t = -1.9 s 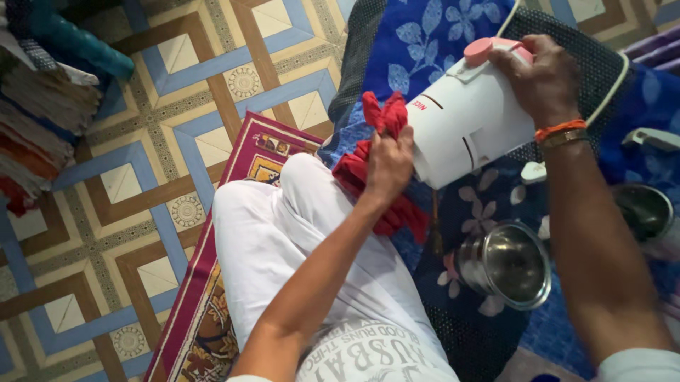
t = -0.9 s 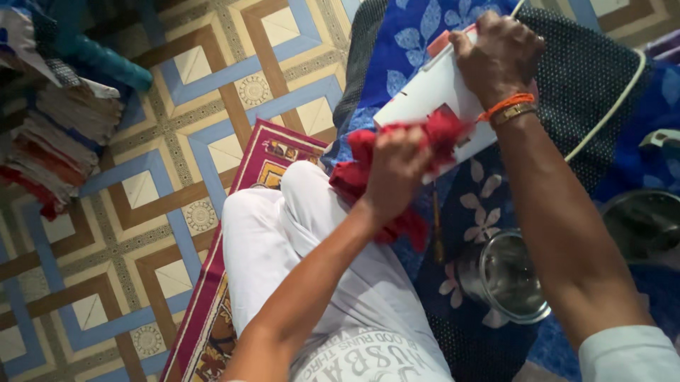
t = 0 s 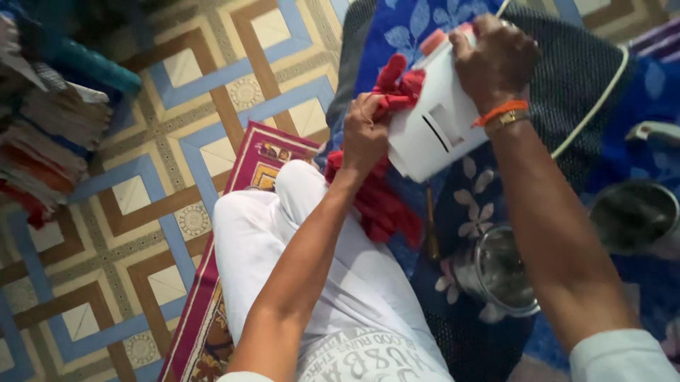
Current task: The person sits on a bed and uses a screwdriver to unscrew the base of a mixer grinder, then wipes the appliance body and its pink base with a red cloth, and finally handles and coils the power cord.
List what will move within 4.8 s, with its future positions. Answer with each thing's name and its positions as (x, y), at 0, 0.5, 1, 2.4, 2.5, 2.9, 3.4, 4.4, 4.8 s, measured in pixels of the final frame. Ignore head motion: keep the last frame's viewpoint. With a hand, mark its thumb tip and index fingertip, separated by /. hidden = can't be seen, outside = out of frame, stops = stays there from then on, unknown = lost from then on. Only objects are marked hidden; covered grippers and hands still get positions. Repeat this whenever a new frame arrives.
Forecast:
white and pink mixer grinder base: (441, 111) (439, 110) (450, 96) (475, 123) (462, 108) (446, 110) (441, 109) (449, 109) (441, 112)
red cloth: (380, 170) (374, 169) (379, 160) (385, 153) (391, 158) (389, 173) (383, 171) (375, 151) (376, 168)
left hand: (384, 121)/(394, 105) (376, 120)/(376, 106) (409, 165)/(409, 155) (434, 132)/(448, 118) (409, 152)/(420, 137) (445, 194)/(448, 183) (429, 194)/(435, 181) (398, 136)/(397, 119) (387, 115)/(385, 109)
right hand: (455, 33)/(473, 27) (468, 34)/(482, 30) (481, 40)/(495, 34) (516, 46)/(517, 53) (503, 43)/(507, 51) (483, 40)/(494, 40) (474, 59)/(480, 42) (476, 80)/(484, 60) (476, 80)/(482, 65)

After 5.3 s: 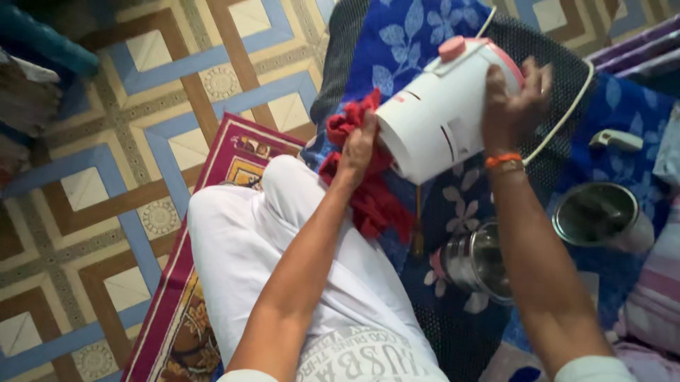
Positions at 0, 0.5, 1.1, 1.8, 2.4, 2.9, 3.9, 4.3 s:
white and pink mixer grinder base: (446, 111) (473, 117) (521, 117) (508, 112) (508, 112) (478, 114) (486, 120) (488, 116)
red cloth: (363, 170) (389, 132) (418, 127) (466, 202) (475, 322) (434, 292) stops
yellow-handled screwdriver: (418, 223) (418, 223) (418, 223) (418, 223) (416, 201) (412, 160) (374, 158) (371, 160)
left hand: (381, 116)/(383, 128) (442, 140)/(416, 86) (498, 155)/(498, 119) (533, 170)/(527, 178) (423, 204)/(416, 207) (401, 186)/(411, 152) (430, 143)/(444, 141) (435, 135)/(442, 132)
right hand: (493, 66)/(527, 57) (532, 52)/(503, 68) (555, 76)/(542, 67) (497, 237)/(519, 216) (501, 352)/(526, 321) (502, 65)/(534, 40) (507, 85)/(543, 55) (512, 84)/(544, 50)

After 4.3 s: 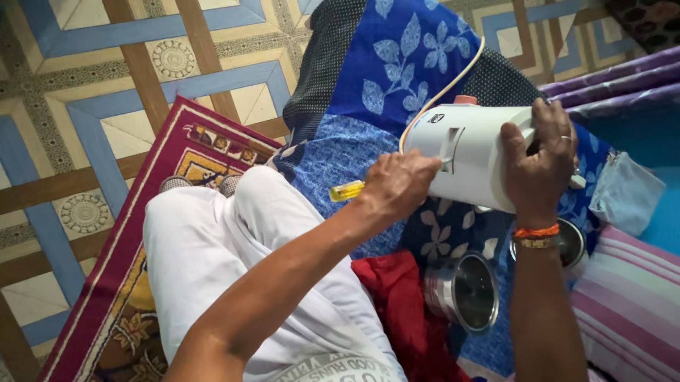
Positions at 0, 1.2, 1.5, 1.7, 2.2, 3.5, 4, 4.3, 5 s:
white and pink mixer grinder base: (475, 154) (475, 155) (471, 155) (472, 155) (471, 154) (482, 181) (461, 149) (471, 153) (471, 153)
red cloth: (402, 313) (402, 313) (402, 313) (402, 313) (402, 313) (402, 313) (402, 313) (383, 278) (377, 284)
yellow-handled screwdriver: (361, 188) (362, 174) (360, 174) (359, 186) (345, 178) (381, 241) stops
cream power cord: (446, 87) (446, 87) (446, 87) (446, 87) (446, 87) (433, 115) (419, 142) (406, 168) (374, 227)
left hand: (428, 169)/(433, 166) (429, 164)/(433, 153) (424, 168)/(428, 160) (422, 180)/(426, 173) (409, 150)/(409, 149) (448, 101)/(448, 116) unknown
right hand: (505, 130)/(538, 103) (503, 131)/(535, 107) (502, 132)/(535, 108) (499, 132)/(535, 105) (499, 134)/(533, 107) (515, 213)/(554, 196) (506, 162)/(541, 130) (396, 293)/(384, 266) (399, 291)/(387, 291)

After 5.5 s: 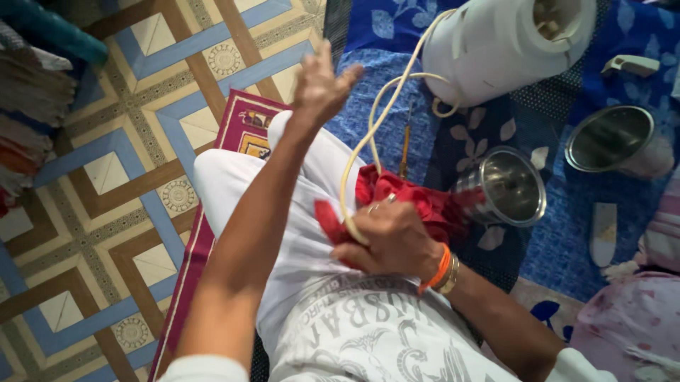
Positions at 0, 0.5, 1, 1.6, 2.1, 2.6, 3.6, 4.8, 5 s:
red cloth: (404, 207) (403, 200) (428, 144) (356, 160) (370, 173) (398, 164) (391, 189) (393, 176) (399, 166)
cream power cord: (370, 136) (326, 214) (363, 225) (336, 249) (340, 221) (369, 205) (256, 171) (263, 144) (267, 100)
left hand: (357, 67)/(340, 68) (377, 65)/(375, 72) (272, 96)/(278, 99) (310, 197)/(304, 193) (387, 225)/(395, 211) (315, 160)/(308, 164) (128, 194)/(132, 199) (192, 146)/(179, 153) (228, 149)/(226, 127)
right hand: (340, 254)/(360, 233) (362, 249)/(376, 209) (464, 110)/(448, 101) (358, 145)/(337, 141) (367, 155)/(350, 145) (408, 122)/(400, 119) (363, 164)/(354, 158) (353, 161)/(357, 151) (352, 129)/(364, 122)

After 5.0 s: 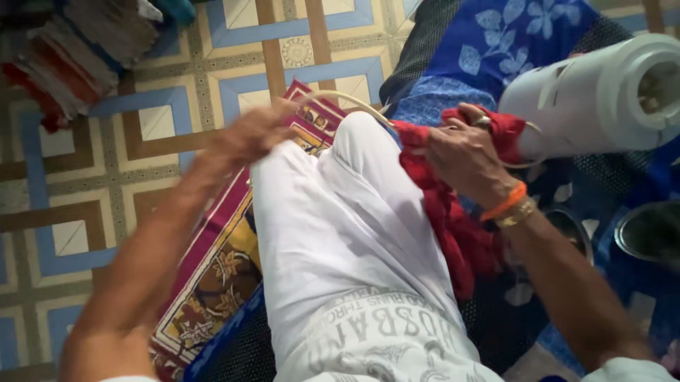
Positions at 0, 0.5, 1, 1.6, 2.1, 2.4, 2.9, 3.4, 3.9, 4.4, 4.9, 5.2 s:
red cloth: (452, 196) (454, 209) (454, 191) (457, 205) (451, 190) (482, 248) (481, 239) (481, 239) (481, 239) (481, 239) (535, 213) (524, 206)
yellow-handled screwdriver: hidden hidden hidden hidden hidden (465, 179) (465, 179) (465, 179) (462, 169) (453, 179) (459, 186) (476, 232)
small steel mixer jar: (563, 236) (563, 236) (563, 236) (563, 236) (563, 236) (563, 236) (563, 236) (577, 263) outside (667, 115) (678, 118) outside
cream power cord: (345, 99) (368, 124) (416, 164) (430, 168) (417, 161) (442, 157) (439, 150) (442, 164) (405, 151) stops
left hand: (298, 132)/(302, 112) (312, 105)/(312, 103) (421, 167)/(408, 168) (416, 170)/(400, 171) (409, 161)/(397, 163) (414, 151)/(406, 153) (403, 141)/(398, 137) (410, 161)/(405, 150) (466, 187)/(455, 184) (469, 194)/(461, 190) (463, 185)/(466, 193) (471, 221)/(466, 225)
right hand: (419, 148)/(433, 145) (464, 157)/(467, 153) (456, 175)/(451, 168) (485, 157)/(482, 152) (453, 204)/(456, 173) (493, 292)/(503, 263) (518, 239)/(549, 219) (601, 281)/(601, 277) outside outside outside outside

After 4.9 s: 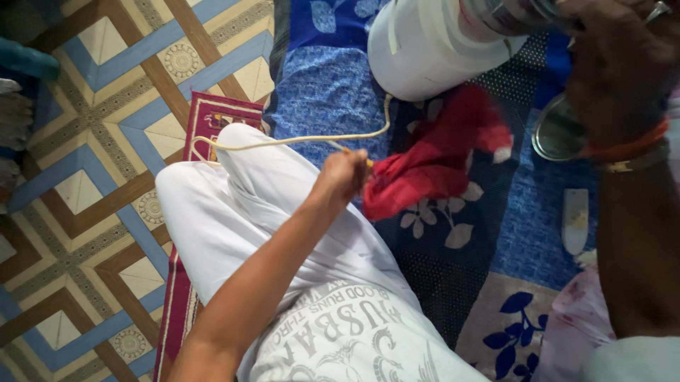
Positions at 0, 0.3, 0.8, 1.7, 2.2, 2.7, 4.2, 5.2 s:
white and pink mixer grinder base: (436, 48) (436, 48) (436, 48) (436, 48) (436, 48) (436, 48) (397, 23) outside
red cloth: (436, 157) (415, 158) (415, 158) (415, 158) (404, 158) (443, 187) (443, 187) hidden
yellow-handled screwdriver: (356, 157) (372, 208) (464, 236) (474, 223) (474, 223) hidden hidden hidden
small steel mixer jar: (510, 16) outside outside (511, 3) outside outside (472, 10) outside
cream power cord: (292, 140) (292, 140) (292, 140) (290, 147) (259, 95) (267, 84) (393, 44) outside
left hand: (364, 151)/(371, 158) (369, 195)/(369, 199) (478, 230)/(472, 212) (268, 150)/(255, 147) (154, 43)/(148, 64) (165, 20)/(169, 28) (347, 9)/(342, 33) outside
right hand: (587, 21)/(578, 2) (571, 7)/outside (506, 23)/outside (509, 14)/outside (404, 166)/(422, 125) (517, 126)/(518, 104) outside outside

